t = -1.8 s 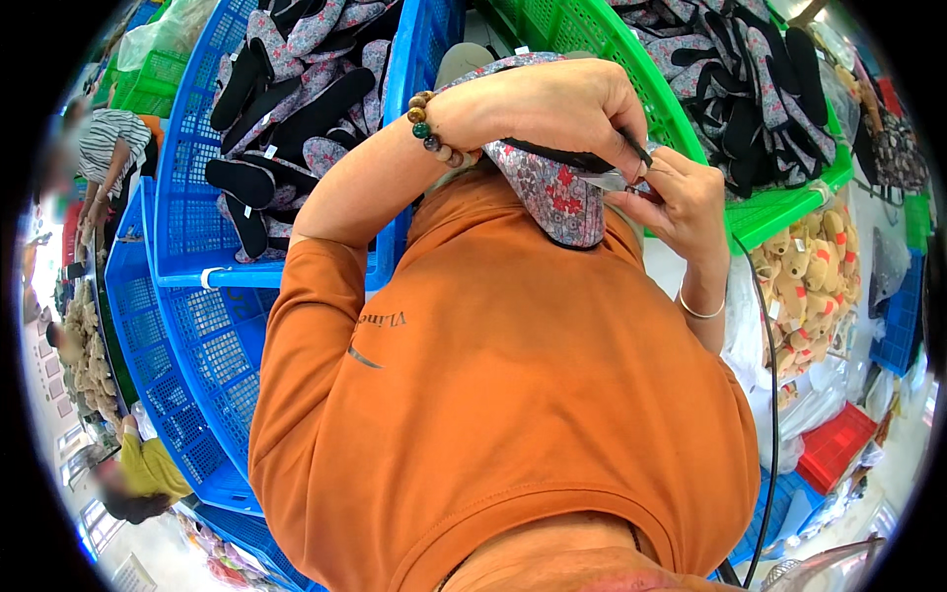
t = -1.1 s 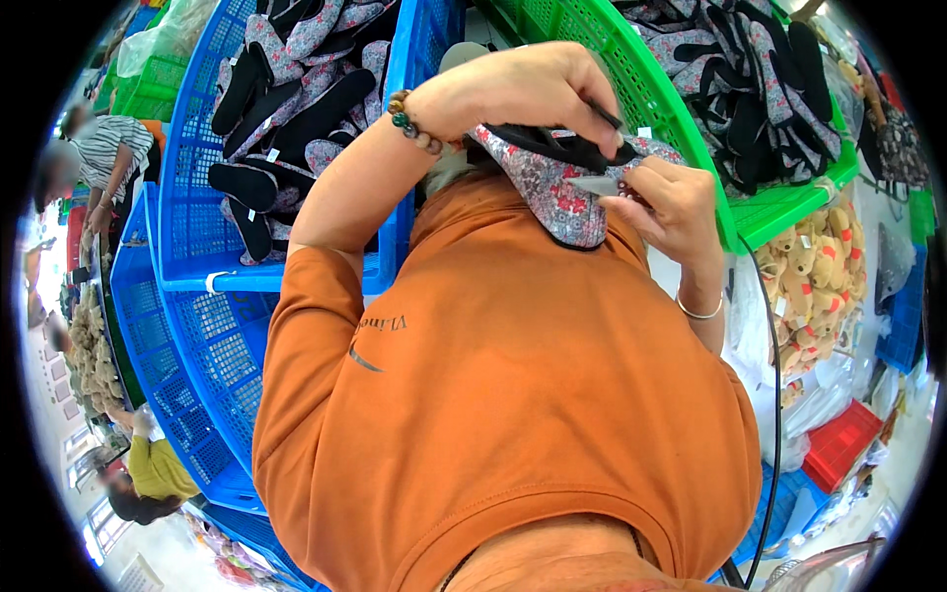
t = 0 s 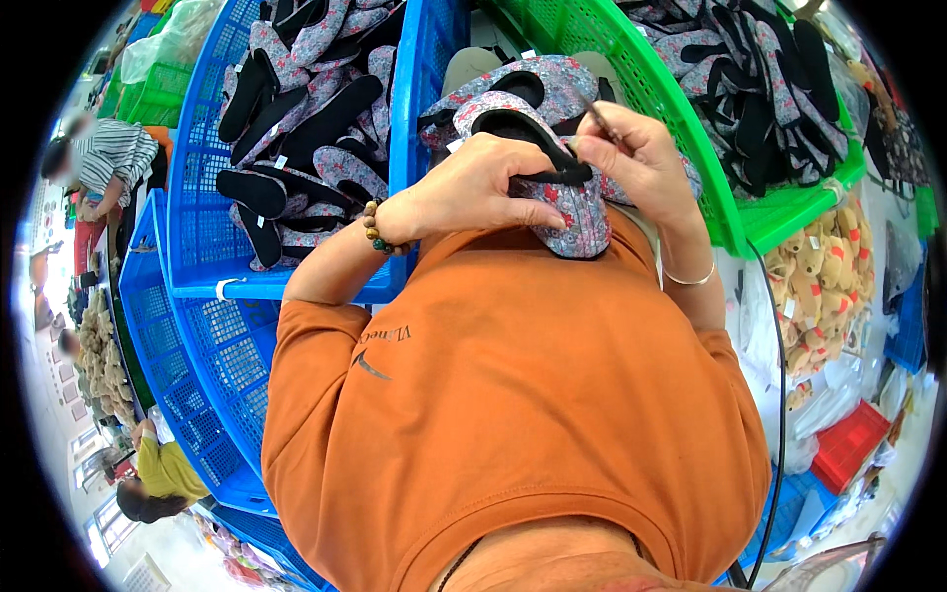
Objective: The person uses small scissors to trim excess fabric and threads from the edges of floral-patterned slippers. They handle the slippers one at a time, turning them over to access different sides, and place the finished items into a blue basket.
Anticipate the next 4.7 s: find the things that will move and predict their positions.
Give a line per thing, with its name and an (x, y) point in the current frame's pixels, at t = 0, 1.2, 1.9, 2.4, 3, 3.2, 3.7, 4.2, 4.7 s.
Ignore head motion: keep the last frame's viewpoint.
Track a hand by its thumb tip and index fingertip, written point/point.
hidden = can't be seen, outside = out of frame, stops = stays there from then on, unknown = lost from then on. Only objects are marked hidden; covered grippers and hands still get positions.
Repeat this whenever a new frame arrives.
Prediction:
small metal scissors: (604, 126) (624, 82) (573, 133) (584, 117) (593, 111) (588, 113) (602, 103) (609, 89) (611, 89)
floral slipper with black sole: (540, 170) (495, 170) (478, 186) (483, 186) (485, 185) (484, 185) (486, 187) (491, 184) (498, 167)
left hand: (557, 219)/(554, 184) (572, 95)/(579, 88) (537, 95)/(546, 96) (538, 99)/(547, 101) (537, 99)/(543, 102) (537, 99)/(545, 100) (541, 100)/(551, 104) (534, 104)/(554, 93) (521, 135)/(527, 120)
right hand: (571, 143)/(584, 149) (591, 114)/(604, 87) (555, 147)/(605, 140) (574, 130)/(619, 149) (584, 123)/(627, 144) (580, 126)/(625, 141) (594, 109)/(634, 133) (590, 98)/(574, 104) (592, 100)/(596, 122)

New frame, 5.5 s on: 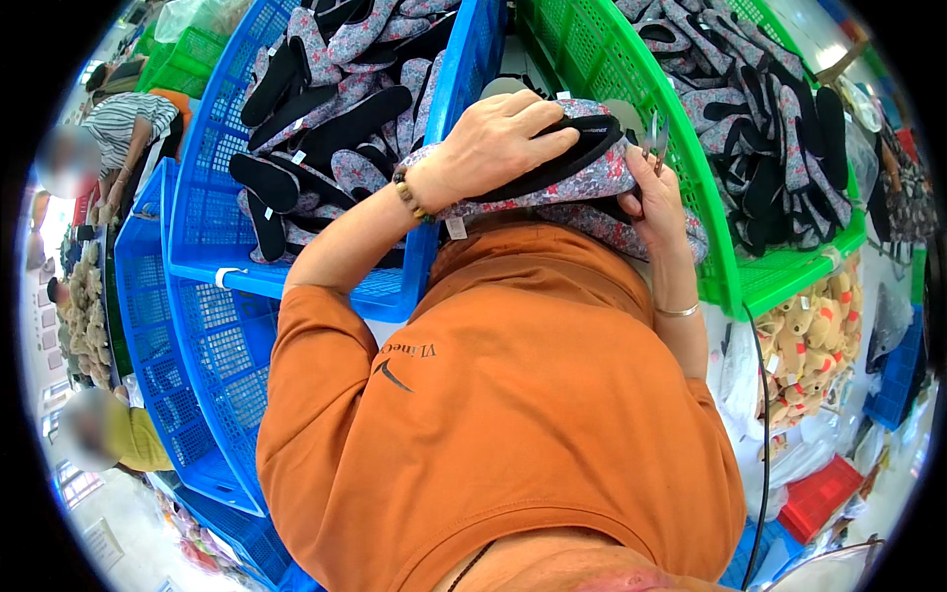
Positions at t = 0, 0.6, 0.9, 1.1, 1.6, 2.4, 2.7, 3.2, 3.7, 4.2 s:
small metal scissors: (657, 142) (654, 146) (656, 170) (577, 234) (646, 134) (642, 108) (683, 91) (669, 115) (711, 149) (677, 150)
floral slipper with black sole: (525, 170) (512, 168) (543, 107) (529, 100) (557, 143) (542, 173) (546, 191) (509, 152) (410, 97) (324, 62)
floral slipper with black sole: (574, 110) (574, 110) (574, 110) (574, 110) (574, 110) (574, 110) (574, 110) (574, 110) (574, 110) (552, 139)
left hand: (546, 146)/(569, 135) (458, 59)/(454, 56) (543, 126)/(540, 135) (537, 87)/(540, 75) (527, 199)/(548, 166) (441, 200)/(504, 179) (482, 193)/(526, 183) (434, 137)/(499, 125) (342, 59)/(342, 55) (546, 136)/(539, 135)
right hand: (634, 148)/(623, 161) (631, 151)/(614, 156) (614, 161)/(632, 126) (573, 211)/(568, 173) (600, 136)/(617, 134) (604, 117)/(606, 92) (646, 91)/(640, 102) (638, 111)/(631, 123) (693, 135)/(678, 137) (647, 142)/(646, 136)

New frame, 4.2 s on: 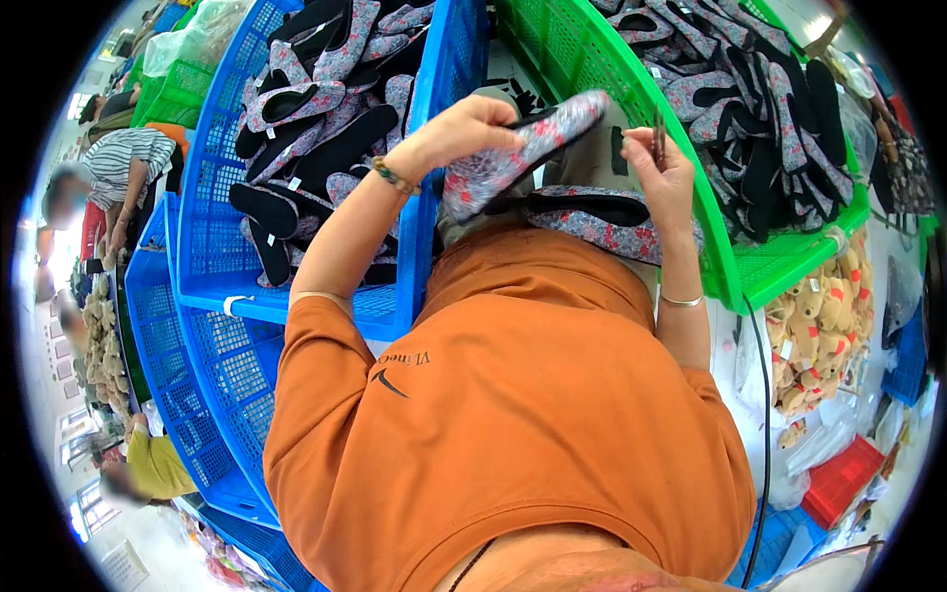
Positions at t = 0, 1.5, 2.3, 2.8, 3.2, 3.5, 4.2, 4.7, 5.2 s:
small metal scissors: (658, 145) (595, 160) (592, 161) (608, 160) (605, 166) (609, 172) (616, 177) (602, 183) (601, 180)
floral slipper with black sole: (521, 152) (481, 160) (466, 150) (475, 148) (489, 150) (492, 155) (500, 155) (507, 158) (506, 161)
left hand: (523, 145)/(517, 145) (532, 118)/(552, 116) (541, 137)/(564, 137) (545, 144)/(572, 144) (545, 153)/(572, 145) (554, 155)/(580, 157) (567, 157)/(581, 145) (551, 147)/(577, 141) (554, 151)/(578, 146)
right hand: (627, 140)/(626, 133) (593, 176)/(613, 176) (590, 173)/(614, 179) (605, 174)/(629, 172) (604, 181)/(627, 174) (608, 188)/(637, 183) (613, 196)/(635, 180) (599, 198)/(630, 189) (603, 193)/(634, 198)

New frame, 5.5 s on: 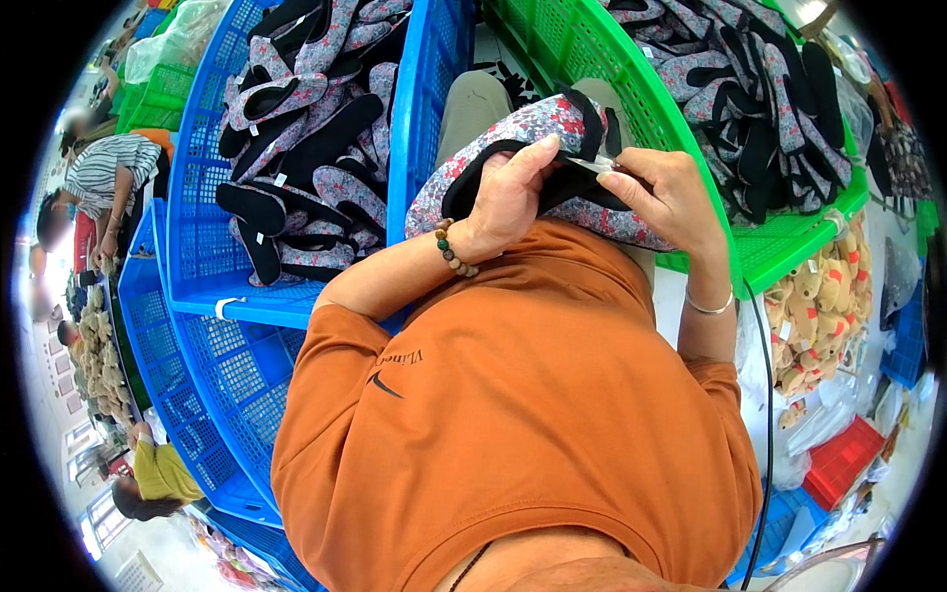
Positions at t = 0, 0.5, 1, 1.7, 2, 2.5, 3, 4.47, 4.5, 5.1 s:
small metal scissors: (598, 166) (599, 165) (650, 145) (613, 145) (586, 138) (626, 152) (610, 153) (559, 127) (559, 106) (592, 160)
floral slipper with black sole: (488, 157) (489, 157) (491, 155) (498, 156) (497, 165) (502, 156) (505, 155) (493, 172) (493, 171) (531, 168)
left hand: (548, 137)/(572, 132) (549, 137)/(573, 133) (540, 129)/(574, 132) (577, 159)/(592, 148) (581, 176)/(597, 162) (583, 169)/(595, 155) (583, 170)/(595, 157) (590, 183)/(598, 167) (590, 185)/(599, 167) (539, 114)/(536, 124)
right hand: (601, 177)/(633, 185) (603, 175)/(633, 183) (650, 130)/(646, 149) (600, 162)/(608, 157) (569, 154)/(577, 124) (612, 164)/(636, 162) (602, 167)/(623, 174) (575, 131)/(587, 117) (575, 129)/(586, 115) (581, 173)/(610, 157)

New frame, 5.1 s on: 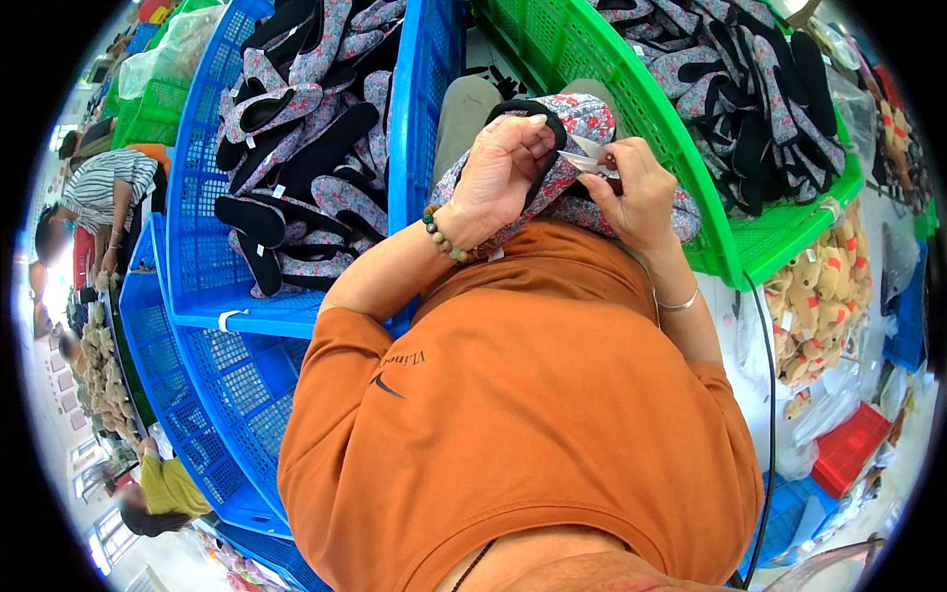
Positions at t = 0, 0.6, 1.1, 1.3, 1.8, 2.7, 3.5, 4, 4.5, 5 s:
small metal scissors: (589, 160) (600, 143) (599, 144) (577, 157) (591, 129) (585, 110) (578, 96) (585, 105) (587, 115) (588, 114)
floral slipper with black sole: (530, 170) (528, 171) (526, 171) (526, 170) (504, 154) (489, 188) (481, 185) (498, 196) stops
left hand: (536, 117)/(532, 126) (536, 117)/(536, 126) (531, 114)/(531, 122) (528, 110)/(529, 117) (543, 126)/(560, 121) (529, 123)/(538, 115) (512, 126)/(518, 113) (538, 116)/(546, 110) (541, 122)/(547, 116) (527, 124)/(540, 118)
right hand: (578, 173)/(606, 157) (583, 158)/(609, 161) (579, 162)/(608, 163) (564, 168)/(595, 169) (556, 145)/(588, 112) (568, 140)/(559, 135) (561, 126)/(554, 121) (570, 124)/(568, 124) (570, 122)/(581, 100) (563, 136)/(592, 121)

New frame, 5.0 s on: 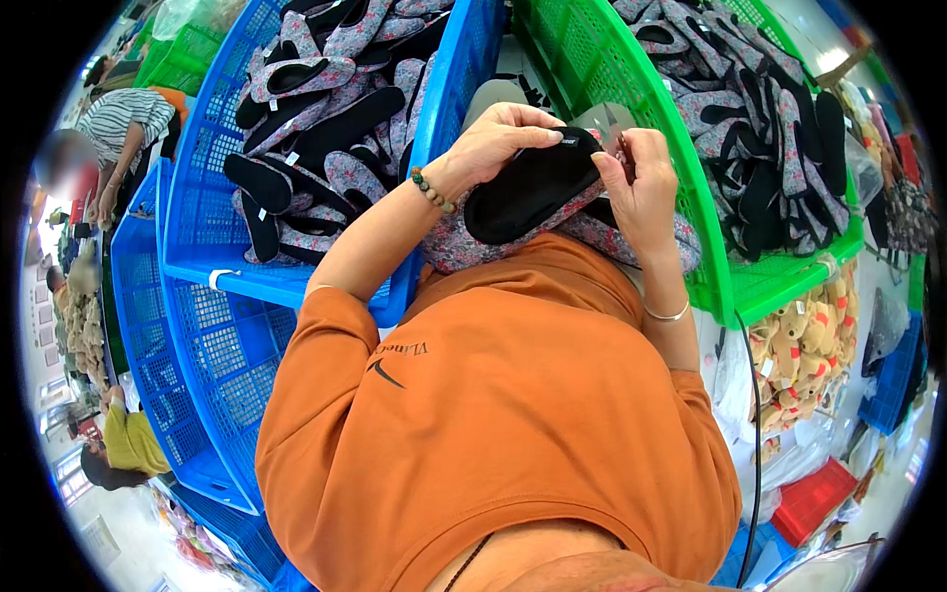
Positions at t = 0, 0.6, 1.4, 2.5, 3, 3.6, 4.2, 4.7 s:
small metal scissors: (616, 136) (599, 160) (626, 151) (627, 140) (571, 137) (626, 102) (585, 125) (584, 124)
floral slipper with black sole: (513, 200) (521, 205) (523, 201) (526, 200) (525, 133) (524, 103) (494, 91) (492, 87)
left hand: (554, 135)/(567, 133) (563, 143)/(570, 141) (560, 137)/(572, 141) (571, 138)/(574, 142) (522, 76)/(550, 85) (507, 119)/(525, 114) (490, 114)/(498, 98) (489, 116)/(494, 95)
right hand: (588, 153)/(618, 144) (597, 179)/(628, 188) (612, 158)/(636, 171) (608, 143)/(626, 136) (530, 167)/(535, 135) (591, 101)/(581, 100) (546, 139)/(559, 144) (549, 135)/(558, 138)

